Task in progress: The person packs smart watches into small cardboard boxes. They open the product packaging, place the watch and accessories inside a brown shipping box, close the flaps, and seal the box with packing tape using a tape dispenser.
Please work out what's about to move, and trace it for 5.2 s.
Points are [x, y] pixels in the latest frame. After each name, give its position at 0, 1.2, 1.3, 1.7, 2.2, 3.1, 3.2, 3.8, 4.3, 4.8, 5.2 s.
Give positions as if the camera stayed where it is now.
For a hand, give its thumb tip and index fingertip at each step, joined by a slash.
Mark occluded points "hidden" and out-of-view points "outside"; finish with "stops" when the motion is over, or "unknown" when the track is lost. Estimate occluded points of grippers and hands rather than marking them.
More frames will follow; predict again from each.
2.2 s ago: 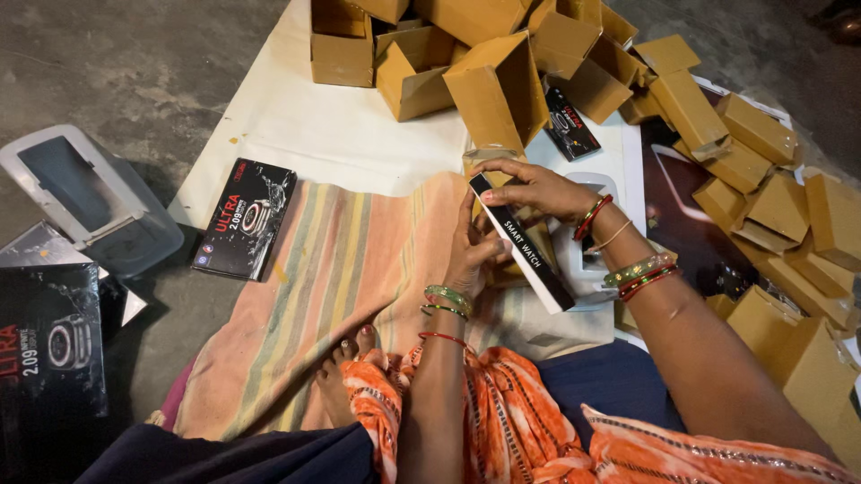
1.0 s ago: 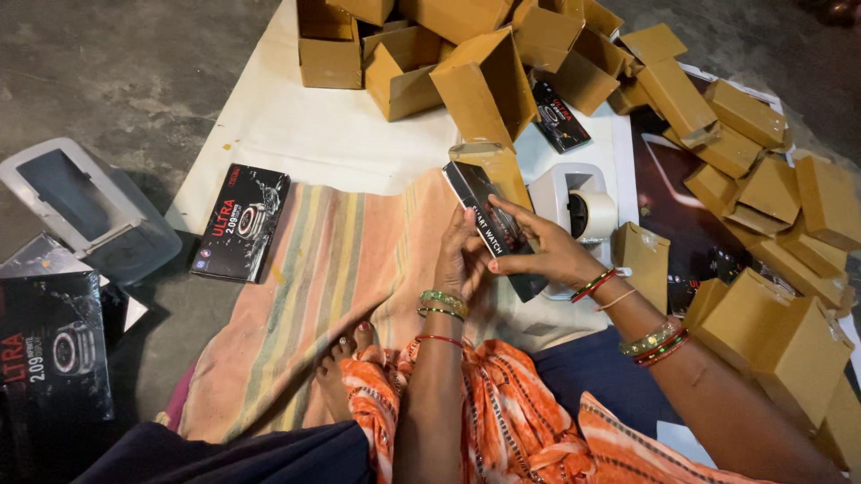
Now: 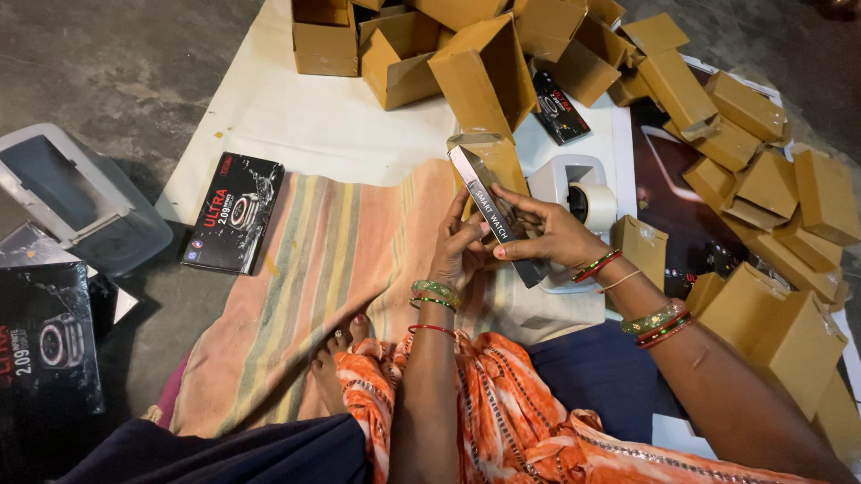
black smart watch box lid: [499, 216] [490, 209] [489, 210] [494, 214] [511, 238] [480, 221] [486, 222] [483, 214] [478, 204] [545, 180] [559, 170]
white smart watch box tray: [483, 206] hidden hidden hidden [499, 241] [466, 235] [471, 234] [456, 234] [445, 234] [488, 231] [498, 228]
black ribbed watch strap: hidden hidden hidden hidden hidden hidden hidden hidden hidden [486, 246] [504, 240]
left hand: [485, 227]/[474, 183] [486, 235]/[481, 183] [486, 235]/[481, 183] [486, 235]/[476, 177] [485, 221]/[450, 174] [464, 205]/[458, 189] [468, 209]/[461, 188] [460, 217]/[453, 188] [405, 212]/[420, 191] [427, 222]/[433, 178] [448, 215]/[465, 191]
right hand: [504, 254]/[494, 188] [517, 272]/[495, 192] [517, 273]/[493, 193] [522, 272]/[492, 193] [493, 228]/[491, 164] [496, 248]/[492, 174] [495, 254]/[483, 181] [494, 257]/[489, 173] [497, 261]/[500, 163] [551, 250]/[563, 168] [551, 212]/[571, 208]

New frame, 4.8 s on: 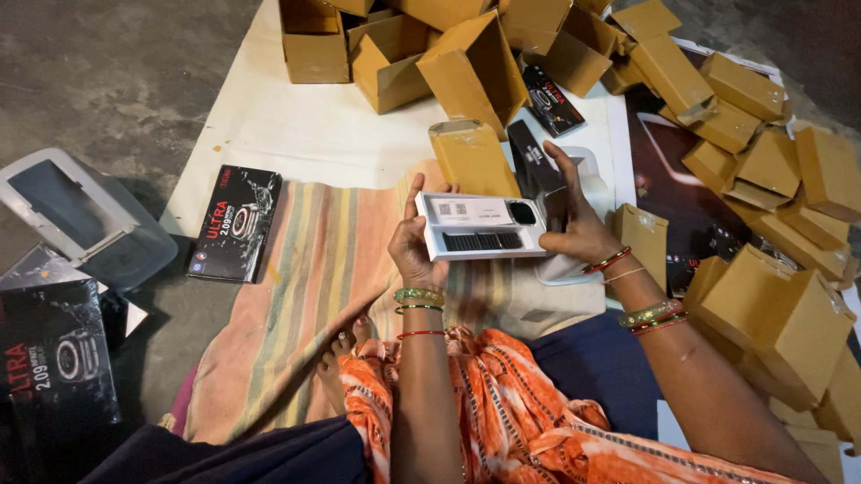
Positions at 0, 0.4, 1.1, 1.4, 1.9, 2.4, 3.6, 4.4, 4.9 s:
black smart watch box lid: [537, 172] [550, 161] [577, 128] [502, 147] [506, 162] [517, 157] [465, 166] [459, 169] [465, 182]
white smart watch box tray: [484, 226] [497, 224] [492, 232] [479, 231] [485, 236] [510, 234] stops
white paper leaflet: [468, 211] [482, 208] [459, 217] [451, 215] [461, 222] [390, 198] [455, 150] [443, 161] [449, 166]
black ribbed watch strap: [482, 241] [499, 234] [487, 239] [479, 239] [487, 244] [481, 240] [488, 206] [487, 196] [542, 207]
smart watch body: [522, 212] [528, 214] [516, 191] [504, 190] [486, 187] [483, 184] hidden hidden hidden
left hand: [419, 220]/[423, 176] [438, 212]/[455, 187] [449, 241]/[444, 211] [441, 238]/[435, 212] [464, 242]/[447, 217] [384, 207]/[376, 211] [450, 186]/[442, 170] [434, 205]/[435, 182] [431, 213]/[439, 187]
right hand: [546, 242]/[554, 159] [545, 203]/[565, 198] [551, 166]/[570, 165] [520, 175]/[531, 171] [508, 176]/[515, 165] [506, 175]/[515, 171] [520, 218]/[522, 204] [522, 214]/[527, 193] [574, 222]/[562, 217]

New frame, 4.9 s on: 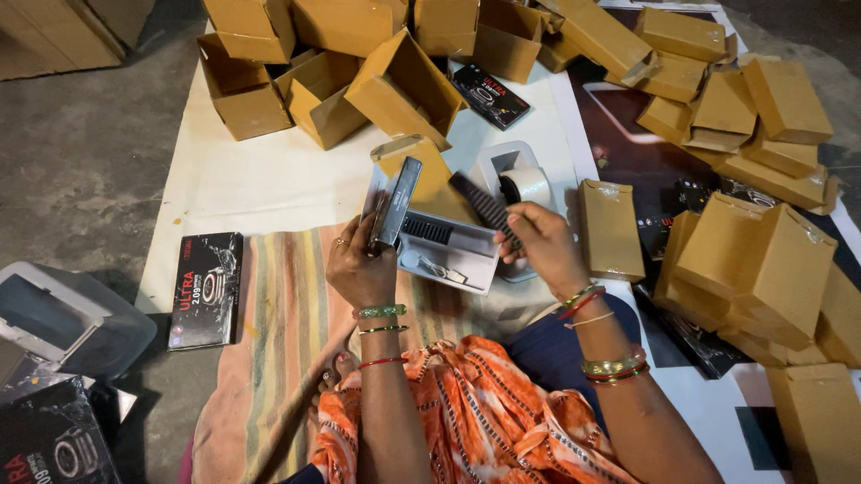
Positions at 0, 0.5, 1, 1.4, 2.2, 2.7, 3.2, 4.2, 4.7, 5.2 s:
black ribbed watch strap: [484, 206] [425, 223] [417, 230] [437, 211] [530, 187] [497, 196] [425, 225] [452, 222] stops
white charging cable: [437, 266] [437, 266] [437, 266] [437, 266] [437, 266] [437, 266] [437, 266] [424, 262] [513, 194] [429, 261]
right hand: [510, 216]/[499, 213] [442, 226]/[444, 227] [427, 219]/[425, 217] [447, 221]/[446, 185] [544, 186]/[534, 165] [507, 188]/[504, 168] [456, 237]/[435, 221] [446, 275]/[459, 271] [528, 196]/[511, 197] [449, 269]/[458, 263]

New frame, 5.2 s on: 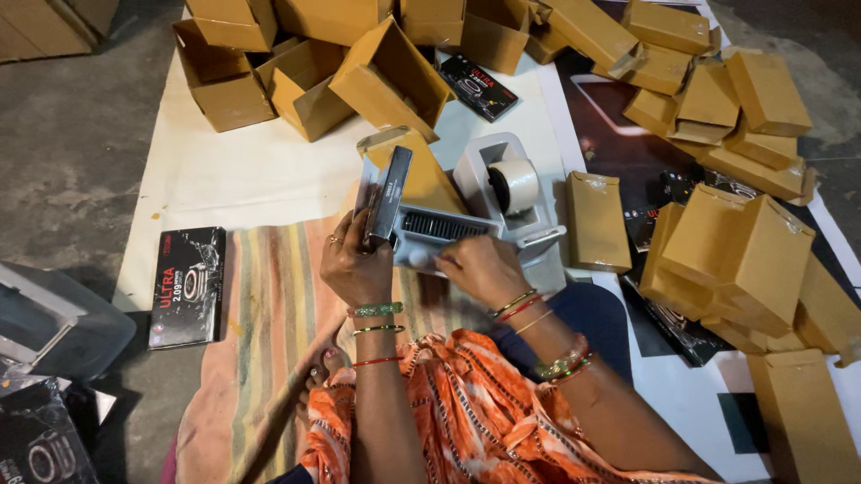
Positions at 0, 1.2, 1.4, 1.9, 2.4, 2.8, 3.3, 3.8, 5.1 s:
black smart watch box lid: [389, 195] [393, 197] [396, 198] [372, 199] [366, 198] [366, 198] [367, 197] [368, 196] [376, 201]
white charging cable: [424, 259] [470, 249] stops
smart watch body: hidden hidden hidden [466, 221] [500, 239] [501, 240] [495, 236] [471, 247] hidden
left hand: [370, 236]/[363, 211] [378, 242]/[368, 213] [378, 240]/[369, 213] [368, 225]/[355, 212] [361, 222]/[352, 212] [361, 225]/[352, 214] [362, 224]/[354, 212] [365, 227]/[356, 210] [370, 232]/[361, 216]
right hand: [442, 265]/[450, 260] [400, 240]/[401, 237] [399, 237]/[408, 214] [485, 225]/[468, 214] [536, 201]/[470, 194] [545, 195]/[466, 196] [540, 195]/[478, 197] [484, 239]/[459, 219] [384, 239]/[392, 231]

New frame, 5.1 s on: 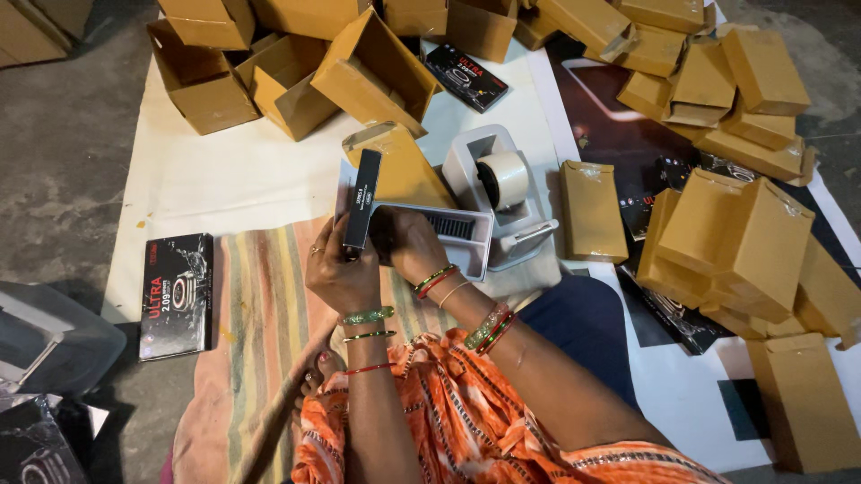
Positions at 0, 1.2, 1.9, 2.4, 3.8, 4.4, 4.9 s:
black smart watch box lid: [361, 199] [398, 213] [402, 216] [376, 217] [321, 201] [409, 153] [405, 156]
white smart watch box tray: [436, 241] [436, 241] [436, 241] [436, 241] [436, 241] [387, 236] [380, 233]
white paper leaflet: [344, 188] [369, 188] [349, 208] [353, 202] [436, 141] [480, 222] [441, 252]
black ribbed watch strap: [447, 226] [447, 226] [447, 226] [447, 226] [447, 226] [400, 231] [394, 231]
white charging cable: [434, 254] [434, 254] [434, 254] [434, 254] [434, 254] [362, 250] [349, 239]
left hand: [356, 231]/[346, 215] [378, 238]/[365, 213] [377, 225]/[371, 209] [355, 228]/[340, 212] [306, 224]/[291, 210] [370, 168]/[378, 148] [397, 166]/[400, 145]
right hand: [371, 238]/[378, 229] [452, 186]/[451, 174] [407, 165]/[402, 154] [396, 162]/[385, 156] [444, 162]/[452, 136] [489, 233]/[508, 211] [456, 255]/[447, 242]

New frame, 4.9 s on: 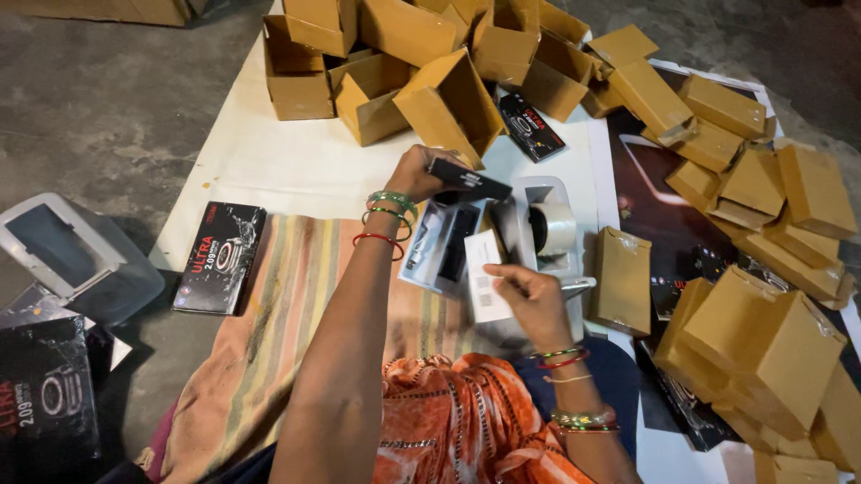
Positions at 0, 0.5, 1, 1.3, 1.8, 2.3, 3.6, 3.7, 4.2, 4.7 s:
white smart watch box tray: [444, 243] [440, 240] [442, 241] [443, 244] [438, 246] [438, 246] [427, 233] [427, 235] [433, 234] [425, 239]
white paper leaflet: [487, 276] [466, 260] [449, 256] [444, 247] [430, 251] [430, 251] [438, 238] [439, 243] [445, 234] [430, 235]
black ribbed watch strap: [457, 245] [448, 249] [450, 267] [451, 277] [448, 256] stops
white charging cable: [422, 242] [419, 243] [425, 241] [424, 242] hidden hidden [424, 228] [422, 229] [423, 227] [425, 219]
left hand: [460, 187]/[468, 169] [472, 183]/[473, 173] [480, 184]/[478, 179] [474, 187]/[479, 176] [470, 194]/[472, 179] [411, 217]/[383, 168] [438, 246]/[435, 251] [436, 258]/[440, 252] [436, 256]/[432, 249] [365, 248]/[338, 240]
right hand: [498, 282]/[492, 268] [472, 274]/[473, 260] [459, 267]/[465, 261] [452, 256]/[467, 247] [448, 250]/[480, 244] [481, 194]/[489, 189] [480, 198]/[494, 198] [480, 198]/[494, 197] [477, 201]/[492, 199] [478, 194]/[492, 193]

